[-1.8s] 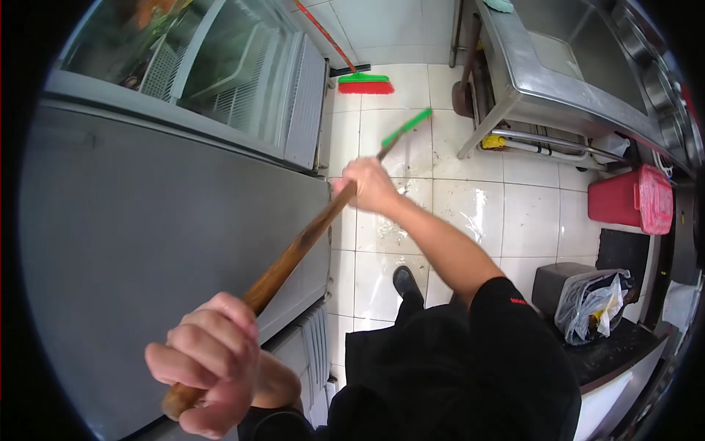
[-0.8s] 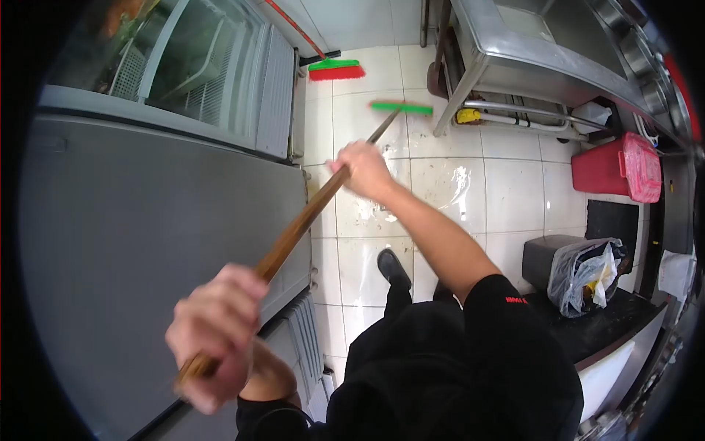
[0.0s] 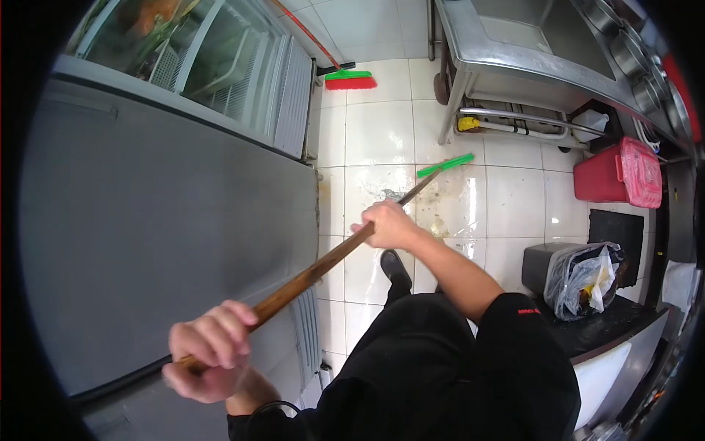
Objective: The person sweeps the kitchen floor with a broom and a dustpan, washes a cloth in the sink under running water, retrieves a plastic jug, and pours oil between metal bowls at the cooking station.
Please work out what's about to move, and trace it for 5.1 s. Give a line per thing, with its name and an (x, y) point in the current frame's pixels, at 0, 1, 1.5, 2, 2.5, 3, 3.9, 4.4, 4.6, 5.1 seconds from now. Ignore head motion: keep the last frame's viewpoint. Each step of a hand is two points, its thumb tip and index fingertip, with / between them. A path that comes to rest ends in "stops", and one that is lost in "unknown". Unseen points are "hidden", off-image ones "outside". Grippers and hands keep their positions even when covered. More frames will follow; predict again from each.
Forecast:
green and red broom with wooden handle: (355, 239) (475, 288) (448, 238) (318, 223) (344, 250) (378, 290) (385, 319) (339, 376) (362, 371) (377, 385)
left hand: (164, 362)/(212, 362) outside (435, 308)/(407, 293) (109, 342)/(130, 335) (270, 376)/(279, 361) outside outside outside outside outside
right hand: (357, 229)/(377, 230) (438, 240)/(446, 247) (450, 218)/(454, 220) (309, 221)/(326, 224) (326, 253)/(343, 255) (345, 281)/(363, 278) (369, 296)/(376, 293) (324, 355)/(341, 346) (353, 352)/(369, 345) (365, 358)/(383, 347)

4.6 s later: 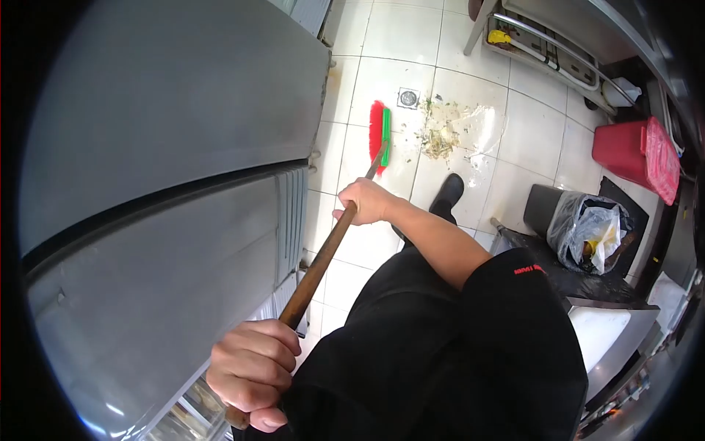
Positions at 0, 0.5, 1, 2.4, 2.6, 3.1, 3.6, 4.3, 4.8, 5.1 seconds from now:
green and red broom with wooden handle: (346, 218) (367, 219) (464, 135) (544, 152) (539, 127) (505, 35) outside hidden outside outside
left hand: (288, 423)/(273, 393) outside (532, 312)/(491, 282) unknown
right hand: (338, 217)/(358, 210) (352, 214)/(377, 203) (420, 131)/(434, 137) (469, 180)/(481, 168) (440, 148)/(456, 149) (470, 70)/(480, 88) (427, 53)/(436, 64) outside outside outside

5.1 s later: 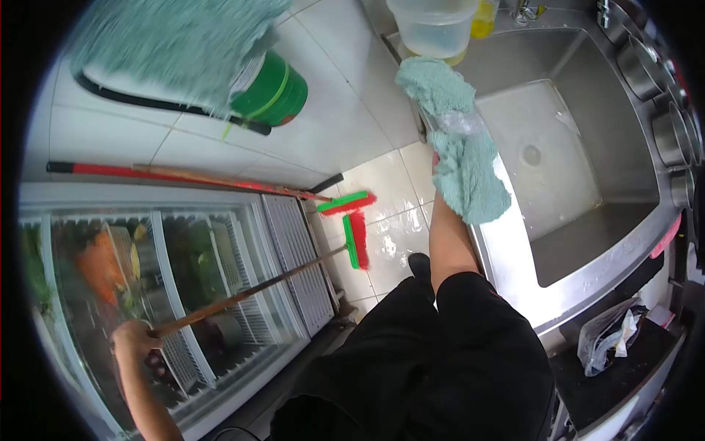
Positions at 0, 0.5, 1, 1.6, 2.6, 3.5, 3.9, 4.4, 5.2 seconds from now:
green and red broom with wooden handle: (264, 286) (271, 281) (308, 289) (402, 345) (476, 352) (467, 397) (525, 333) (473, 404) (462, 409)
brown long-handled dustpan: (444, 176) (432, 199) (428, 271) (472, 344) (480, 351) (480, 346) (483, 355) stops
left hand: (159, 349)/(149, 338) (261, 289)/(247, 294) (300, 297)/(300, 300) (397, 355)/(390, 347) (468, 362)/(464, 353) (458, 409)/(461, 394) (515, 343)/(522, 329) (453, 418)/(465, 402) (447, 426)/(452, 408)
right hand: (457, 150)/(448, 144) (422, 207)/(422, 209) (421, 338)/(416, 340) (483, 403)/(479, 404) (511, 402)/(506, 403) (507, 407)/(503, 406) (515, 409)/(511, 409) (511, 410)/(507, 412) (510, 411)/(505, 413)

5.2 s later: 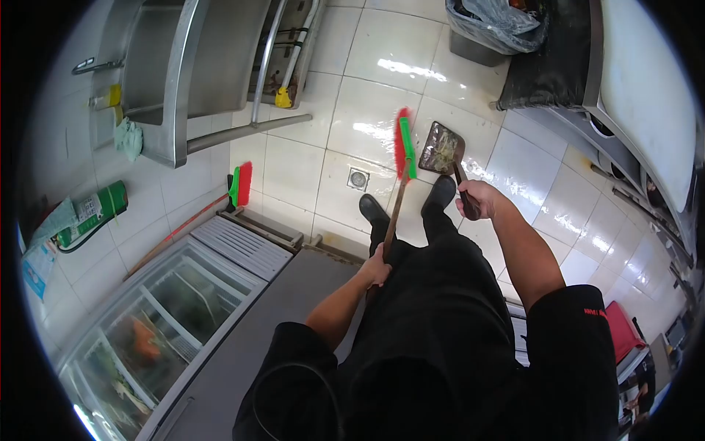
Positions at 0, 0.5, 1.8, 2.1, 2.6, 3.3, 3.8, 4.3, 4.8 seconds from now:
green and red broom with wooden handle: (390, 235) (338, 240) (334, 211) (325, 175) (375, 124) (514, 170) (415, 158) (448, 240) (402, 165)
brown long-handled dustpan: (453, 162) (457, 169) (589, 3) (532, 34) (456, 182) (421, 268) (400, 273) (380, 286) (370, 278)
left hand: (388, 268)/(379, 244) (334, 271)/(328, 244) (321, 246)/(316, 223) (301, 207)/(306, 180) (346, 132)/(363, 118) (489, 164)/(510, 158) (382, 142)/(415, 143) (438, 233)/(447, 232) (388, 158)/(394, 144)
right hand: (458, 188)/(459, 195) (470, 223)/(479, 218) (599, 199)/(572, 141) (545, 264)/(533, 208) (397, 354)/(414, 316) (385, 287)/(380, 284) (381, 288)/(383, 278) (351, 296)/(349, 288) (350, 288)/(345, 285)

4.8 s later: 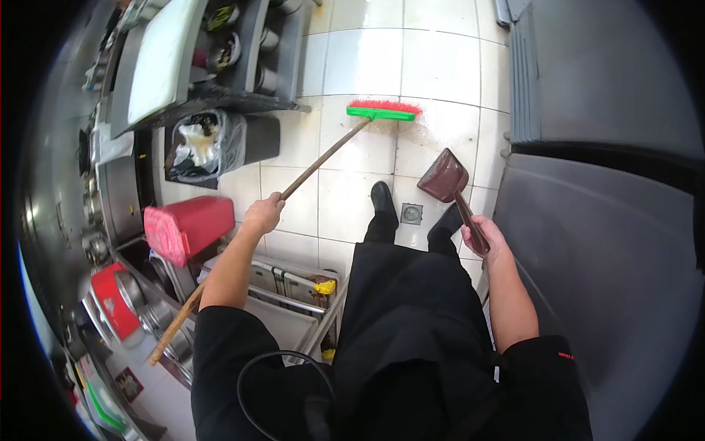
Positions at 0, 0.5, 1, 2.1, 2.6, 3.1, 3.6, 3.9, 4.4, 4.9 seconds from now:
green and red broom with wooden handle: (293, 187) (340, 234) (321, 274) (307, 285) (264, 278) (278, 289) (378, 284) (426, 287) (422, 269) (386, 147)
brown long-handled dustpan: (455, 193) (420, 204) (410, 201) (403, 202) (224, 224) (130, 180) (165, 231) (252, 230) (327, 185) (321, 176)
left hand: (282, 202)/(278, 198) (341, 262)/(331, 240) (315, 303)/(312, 279) (308, 310)/(306, 290) (274, 292)/(274, 287) (292, 307)/(293, 300) (395, 285)/(400, 286) (443, 281)/(447, 282) (436, 257)/(435, 267) (408, 114)/(405, 145)
right hand: (474, 217)/(468, 224) (426, 222)/(420, 227) (423, 217)/(420, 225) (443, 248)/(450, 235) (284, 265)/(289, 242) (153, 139)/(157, 168) (160, 170)/(180, 176) (246, 175)/(252, 173) (317, 168)/(322, 165) (326, 166)/(326, 162)

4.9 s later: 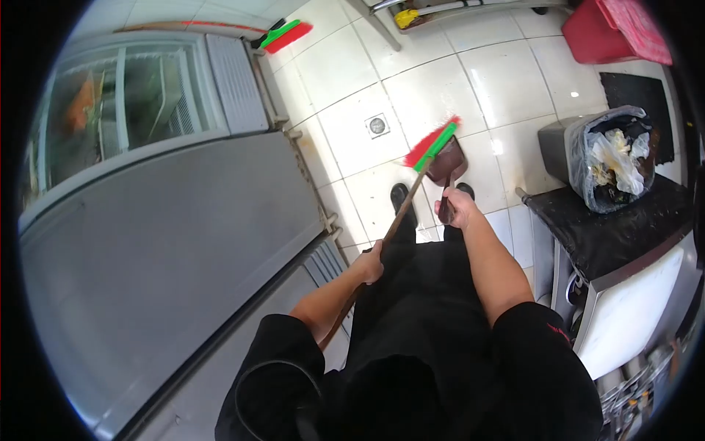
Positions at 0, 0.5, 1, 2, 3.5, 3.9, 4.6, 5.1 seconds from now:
green and red broom with wooden handle: (391, 232) (328, 249) (386, 251) (380, 235) (299, 208) (276, 181) (207, 44) outside
brown long-handled dustpan: (447, 176) (452, 180) (457, 179) (491, 196) (570, 146) (305, 94) outside outside
left hand: (377, 272)/(376, 240) (333, 276)/(324, 260) (380, 282)/(380, 259) (360, 265)/(363, 236) (293, 230)/(287, 230) (274, 214)/(273, 205) (195, 55)/(200, 56) outside
right hand: (444, 192)/(445, 195) (453, 205)/(453, 207) (454, 194)/(453, 197) (480, 242)/(484, 247) (556, 222)/(522, 205) (330, 97)/(337, 112) outside outside

